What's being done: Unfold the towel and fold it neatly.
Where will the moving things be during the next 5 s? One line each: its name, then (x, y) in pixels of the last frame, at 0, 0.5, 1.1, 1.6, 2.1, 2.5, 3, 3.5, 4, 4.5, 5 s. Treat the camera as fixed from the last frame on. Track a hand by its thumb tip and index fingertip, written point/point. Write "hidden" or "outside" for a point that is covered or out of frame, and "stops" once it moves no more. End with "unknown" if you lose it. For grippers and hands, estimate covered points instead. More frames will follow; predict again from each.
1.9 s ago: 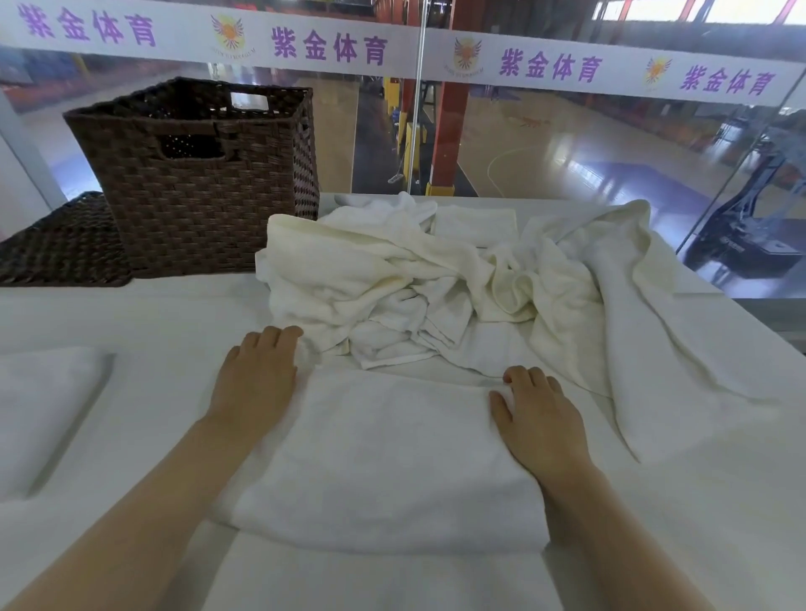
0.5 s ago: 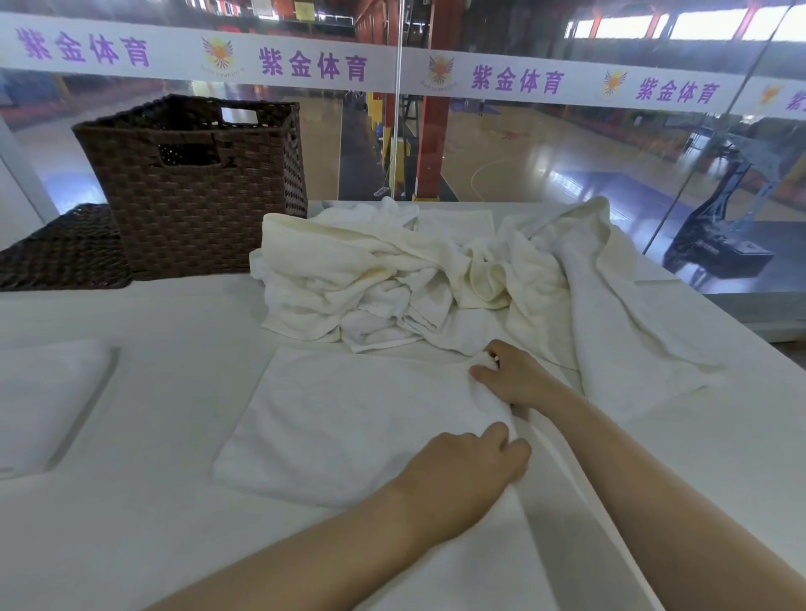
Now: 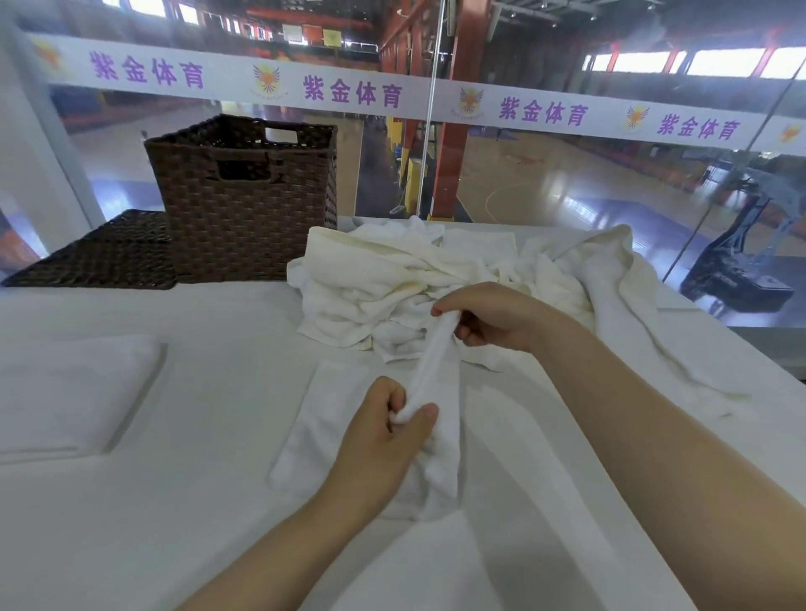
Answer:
white towel: (397, 422) (306, 442) (312, 439) (344, 427) (162, 371) outside outside outside (0, 377) stops
cream towel: (371, 277) (371, 277) (371, 277) (371, 277) (371, 277) (371, 277) (371, 277) (371, 277) (371, 277) (371, 277) (416, 264)
left hand: (428, 404)/(394, 418) (282, 446)/(267, 433) (306, 434)/(291, 396) (343, 442)/(322, 373) (250, 395)/(243, 352) (31, 353)/(45, 314) outside/(26, 358) (50, 369)/(61, 350) (156, 328)/(160, 302) (386, 274)/(394, 259) (420, 269)/(413, 245)
right hand: (432, 311)/(433, 316) (321, 349)/(344, 355) (388, 378)/(416, 352) (399, 410)/(411, 383) (307, 357)/(323, 309) (115, 317)/(152, 275) (87, 356)/(132, 329) (66, 384)/(89, 348) (264, 355)/(254, 339) (470, 287)/(462, 276) (489, 280)/(489, 269)

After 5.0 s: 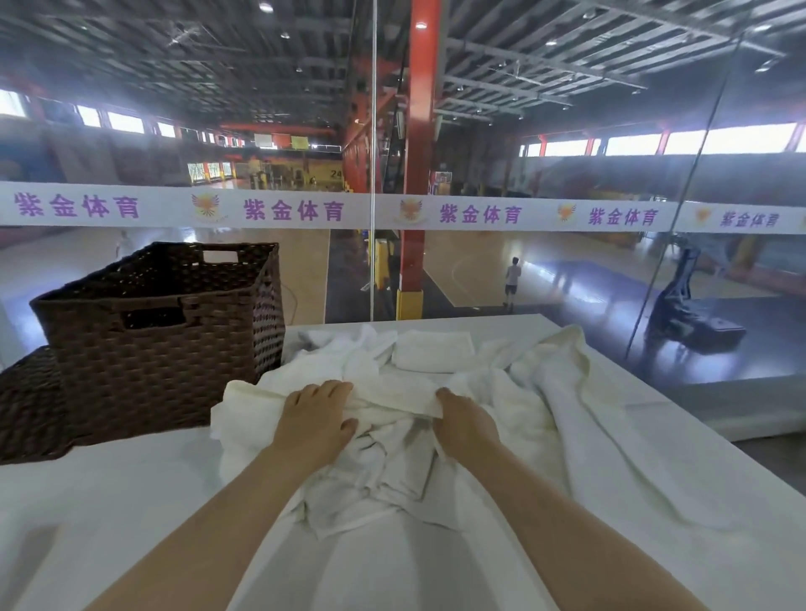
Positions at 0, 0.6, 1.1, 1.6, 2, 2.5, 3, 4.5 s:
cream towel: (359, 397) (374, 382) (344, 395) (222, 490) (239, 562) (247, 602) (294, 545) (300, 520)
left hand: (359, 412)/(352, 380) (363, 408)/(349, 356) (321, 366)/(331, 374) outside outside/(51, 584) outside outside outside
right hand: (440, 412)/(440, 396) (430, 349)/(436, 349) (386, 416)/(373, 391) (327, 539)/(320, 514) outside outside/(213, 589) (379, 519)/(371, 514) (293, 569)/(284, 553)

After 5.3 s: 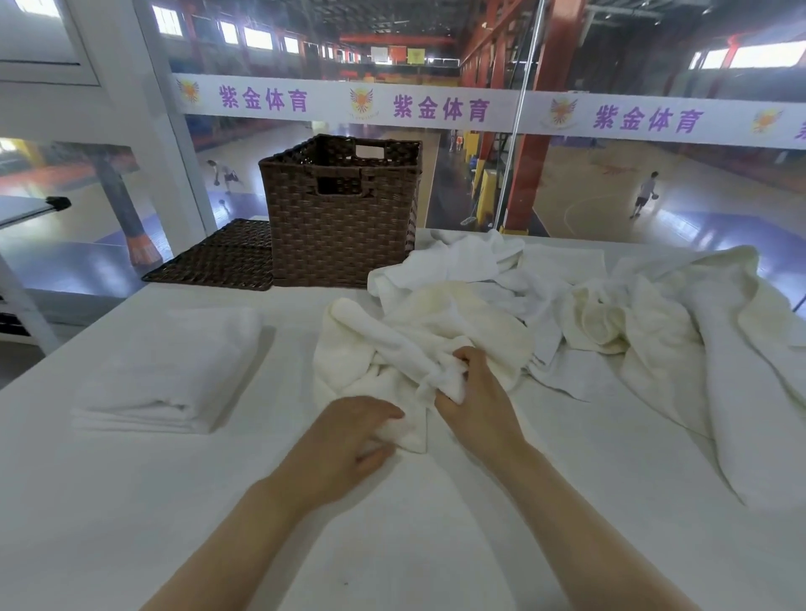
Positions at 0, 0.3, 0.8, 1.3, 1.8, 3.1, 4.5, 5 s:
cream towel: (416, 355) (418, 356) (414, 387) (411, 398) (407, 396) (421, 354) (402, 334) (307, 348)
left hand: (390, 447)/(396, 417) (393, 427)/(396, 431) (388, 386)/(390, 386) (396, 401)/(399, 405) (397, 410)/(400, 386) (304, 303)/(319, 296) (238, 181)/(247, 184) (175, 76)/(203, 72)
right hand: (432, 387)/(451, 354) (448, 384)/(440, 359) (435, 385)/(423, 375) (407, 374)/(403, 378) (407, 390)/(407, 413) (512, 245)/(514, 268) (500, 291)/(539, 312) (476, 319)/(491, 333)

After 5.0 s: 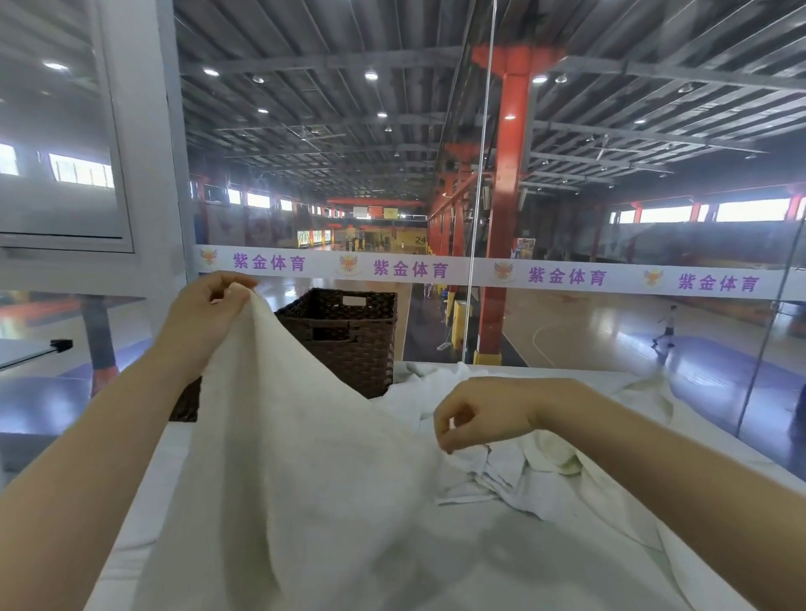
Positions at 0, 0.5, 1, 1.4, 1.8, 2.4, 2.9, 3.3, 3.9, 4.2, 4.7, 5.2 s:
cream towel: (309, 472) (283, 476) (292, 477) (355, 418) (357, 424) (347, 444) (370, 444) (375, 428) (409, 421) (413, 427) (414, 421) (413, 534)
left hand: (241, 286)/(260, 285) (269, 288)/(283, 280) (246, 282)/(263, 276) (234, 265)/(249, 265) (232, 259)/(252, 259) (239, 275)/(257, 272) (230, 291)/(236, 282) (231, 259)/(241, 256) (270, 261)/(275, 261) (277, 271)/(290, 269) (259, 256)/(280, 263) (308, 375)/(316, 382)
right hand: (437, 442)/(449, 452) (351, 479)/(345, 427) (394, 475)/(396, 483) (478, 271)/(470, 270) (489, 325)/(470, 339) (489, 383)/(507, 396) (471, 320)/(489, 338) (480, 291)/(504, 297) (536, 274)/(536, 266) (541, 289)/(536, 260) (574, 289)/(546, 293) (517, 389)/(516, 399)

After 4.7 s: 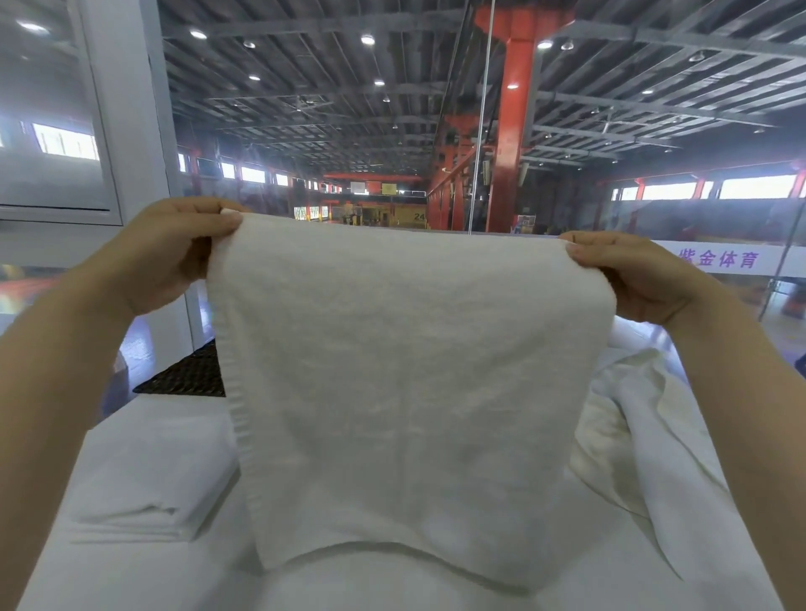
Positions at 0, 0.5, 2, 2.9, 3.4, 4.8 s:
cream towel: (403, 391) (403, 501) (394, 525) (401, 531) (398, 536) (361, 498)
left hand: (242, 221)/(263, 227) (299, 347)/(307, 354) (266, 555)/(268, 566) (310, 571)/(322, 564) outside/(535, 599) (313, 510)/(323, 510)
right hand: (568, 256)/(540, 260) (509, 361)/(508, 371) (529, 580)/(539, 588) (532, 512)/(523, 515) (497, 474)/(508, 475) (345, 396)/(349, 394)

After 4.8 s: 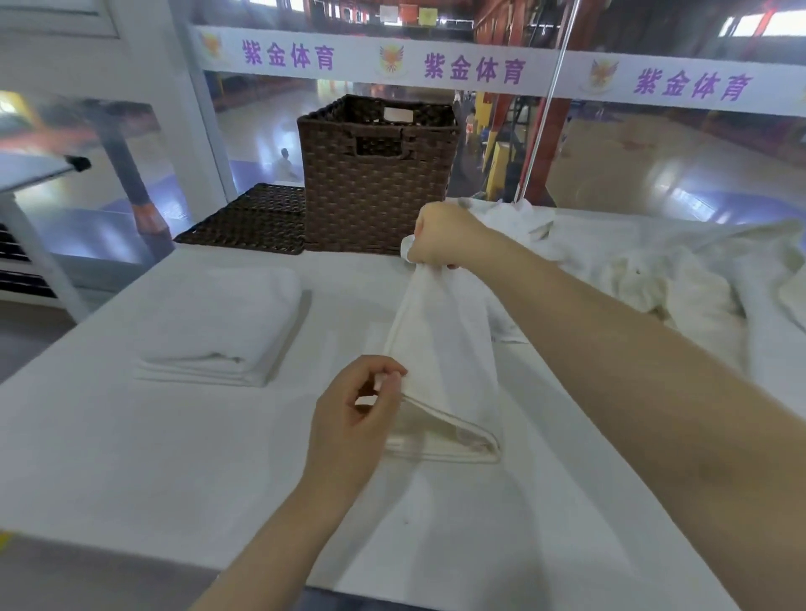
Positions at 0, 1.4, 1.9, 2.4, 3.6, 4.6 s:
cream towel: (441, 365) (425, 390) (413, 400) (429, 444) (231, 306) (263, 296)
left hand: (395, 376)/(406, 377) (429, 340)/(416, 310) (405, 330)/(403, 317) (398, 386)/(388, 376) (154, 351)/(179, 307) (247, 289)/(280, 273)
right hand: (415, 254)/(418, 252) (446, 328)/(450, 312) (438, 343)/(460, 331) (448, 361)/(454, 366) (264, 356)/(242, 322) (435, 352)/(423, 320)

